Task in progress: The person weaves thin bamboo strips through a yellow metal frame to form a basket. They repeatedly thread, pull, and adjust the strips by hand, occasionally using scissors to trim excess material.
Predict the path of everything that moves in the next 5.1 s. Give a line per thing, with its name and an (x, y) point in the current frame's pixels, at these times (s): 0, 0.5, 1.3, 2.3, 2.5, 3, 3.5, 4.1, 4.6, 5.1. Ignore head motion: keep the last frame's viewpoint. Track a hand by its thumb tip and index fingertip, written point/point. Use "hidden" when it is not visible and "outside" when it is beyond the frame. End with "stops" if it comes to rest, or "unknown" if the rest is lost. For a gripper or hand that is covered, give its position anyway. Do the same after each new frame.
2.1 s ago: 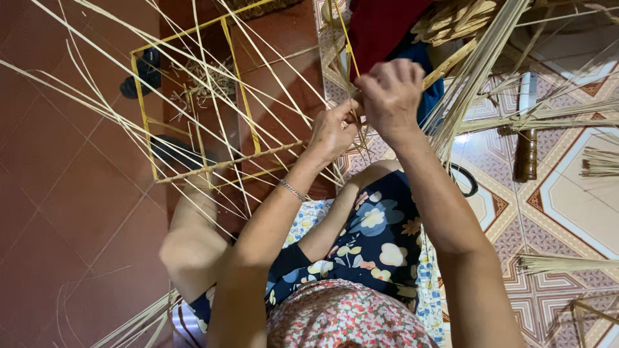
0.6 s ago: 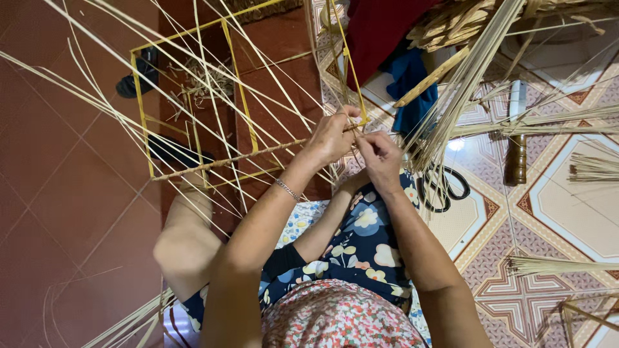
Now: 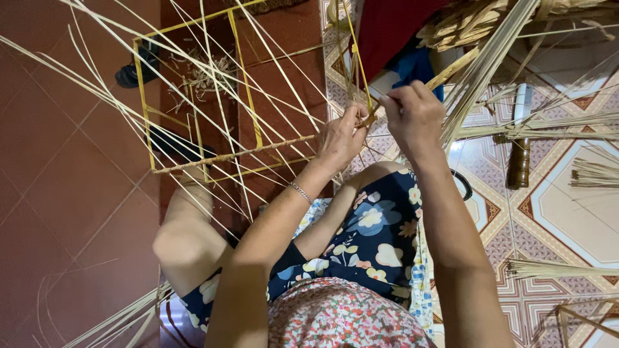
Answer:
left hand: (365, 126)/(365, 109) (358, 128)/(362, 112) (363, 128)/(359, 115) (360, 130)/(357, 115) (367, 123)/(368, 115) (366, 121)/(364, 120) (363, 118)/(360, 118) (366, 117)/(362, 121) stops
right hand: (383, 98)/(393, 99) (375, 89)/(381, 87) (373, 107)/(377, 105) (374, 140)/(374, 133) (376, 122)/(375, 118) (373, 111)/(373, 103) (375, 113)/(372, 104) (380, 107)/(383, 99) (373, 107)/(376, 99) (372, 110)/(378, 100)

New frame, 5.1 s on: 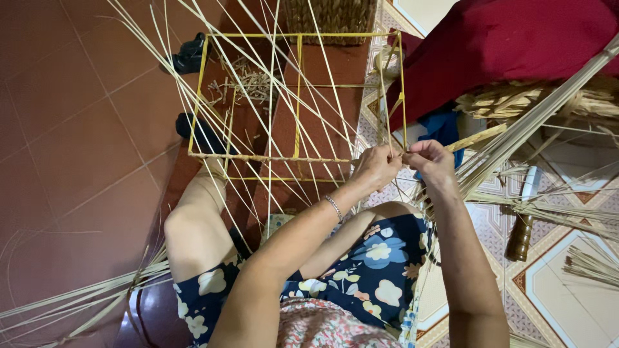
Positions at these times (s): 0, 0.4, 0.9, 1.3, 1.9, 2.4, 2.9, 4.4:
right hand: (405, 153)/(412, 147) (410, 155)/(411, 148) (411, 155)/(411, 152) (407, 158)/(410, 156) (412, 158)/(412, 155) (414, 154)/(414, 148) (413, 156)/(412, 152) (415, 164)/(418, 159)

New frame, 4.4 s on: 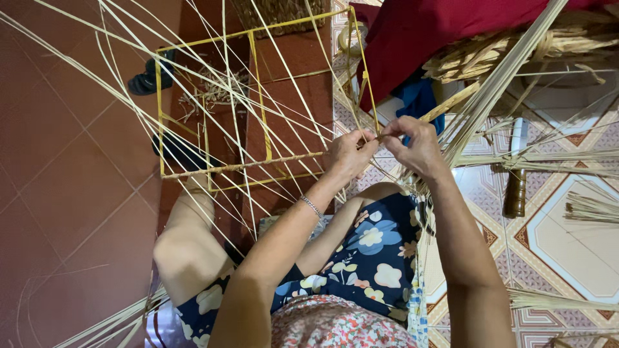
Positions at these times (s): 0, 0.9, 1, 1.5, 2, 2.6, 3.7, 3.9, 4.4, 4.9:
bunch of thin pale bamboo strips: (222, 104) (223, 104) (223, 103) (224, 104) (225, 104) (226, 105) (226, 102) (229, 102) (232, 120) (253, 126)
left hand: (376, 142)/(375, 142) (376, 138)/(373, 138) (375, 138)/(373, 139) (372, 142)/(370, 144) (374, 140)/(374, 143) (374, 142)/(374, 142) (372, 148)/(371, 135) (373, 148)/(371, 134) (361, 161)/(332, 121) (222, 208)/(220, 201)
right hand: (387, 141)/(388, 135) (379, 134)/(380, 131) (381, 136)/(383, 126) (383, 137)/(386, 129) (380, 132)/(384, 127) (380, 136)/(386, 127) (389, 145)/(392, 151) (390, 151)/(388, 152) (381, 171)/(385, 158) (361, 171)/(358, 173)

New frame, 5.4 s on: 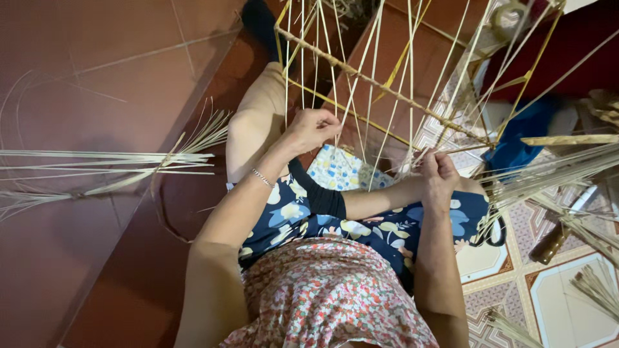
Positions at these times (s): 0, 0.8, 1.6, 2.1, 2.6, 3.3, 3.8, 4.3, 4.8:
yellow metal basket frame: (411, 43) (412, 43) (408, 53) (406, 50) (404, 48) (405, 46) (404, 55) (400, 57) (413, 44)
bunch of thin pale bamboo strips: (368, 63) (363, 73) (364, 78) (364, 75) (361, 74) (359, 74) (361, 78) (357, 81) (367, 77)
left hand: (339, 126)/(338, 127) (327, 150)/(325, 151) (311, 121)/(309, 123) (306, 104)/(294, 104) (294, 109)/(289, 110) (285, 98)/(276, 84) (349, 138)/(349, 143) (352, 158)/(354, 148) (359, 151)/(367, 157)
right hand: (430, 151)/(425, 155) (426, 152)/(421, 152) (425, 155)/(421, 157) (424, 155)/(420, 153) (425, 154)/(421, 152) (425, 151)/(420, 151) (424, 154)/(420, 152) (422, 155)/(417, 153) (419, 158)/(418, 153)

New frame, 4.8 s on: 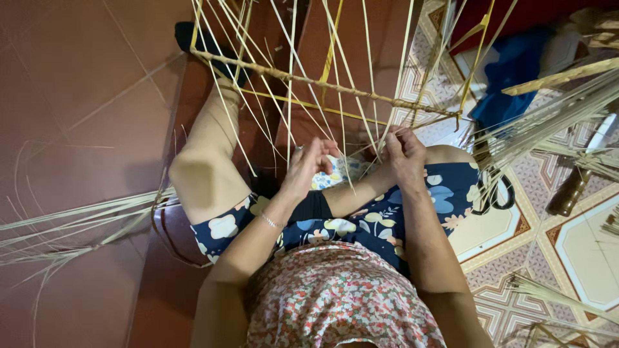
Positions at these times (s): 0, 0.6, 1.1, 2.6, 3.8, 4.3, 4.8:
yellow metal basket frame: (339, 24) (331, 19) (348, 6) (337, 14) (335, 15) outside hidden
bunch of thin pale bamboo strips: (311, 68) (301, 61) (285, 18) outside outside outside hidden
left hand: (321, 144)/(334, 147) (328, 147)/(324, 154) (267, 103)/(256, 91) outside outside outside unknown
right hand: (390, 134)/(388, 129) (389, 131)/(388, 131) (417, 151)/(424, 145) (389, 43)/(399, 22) (373, 60)/(375, 35) (514, 137)/(516, 129) (457, 183)/(457, 177)

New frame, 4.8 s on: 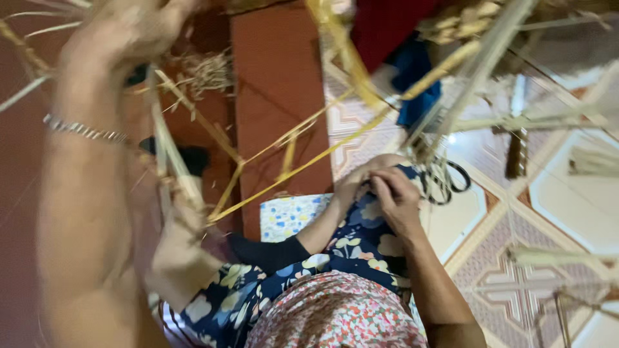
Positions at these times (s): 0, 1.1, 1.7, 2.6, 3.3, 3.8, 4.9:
yellow metal basket frame: hidden (230, 114) (232, 113) (233, 110) (236, 111) (233, 107) (236, 101)
bunch of thin pale bamboo strips: hidden (237, 77) (242, 88) (245, 85) (247, 89) (247, 84) (248, 80)
long brown dried fiber strand: hidden hidden hidden hidden (596, 38) (493, 78) (384, 161)
right hand: (378, 177)/(375, 173) (402, 156)/(398, 150) (487, 67)/(485, 62) (545, 59)/(558, 51) (586, 49)/(585, 49) (455, 66)/(457, 60) (306, 267)/(310, 258)

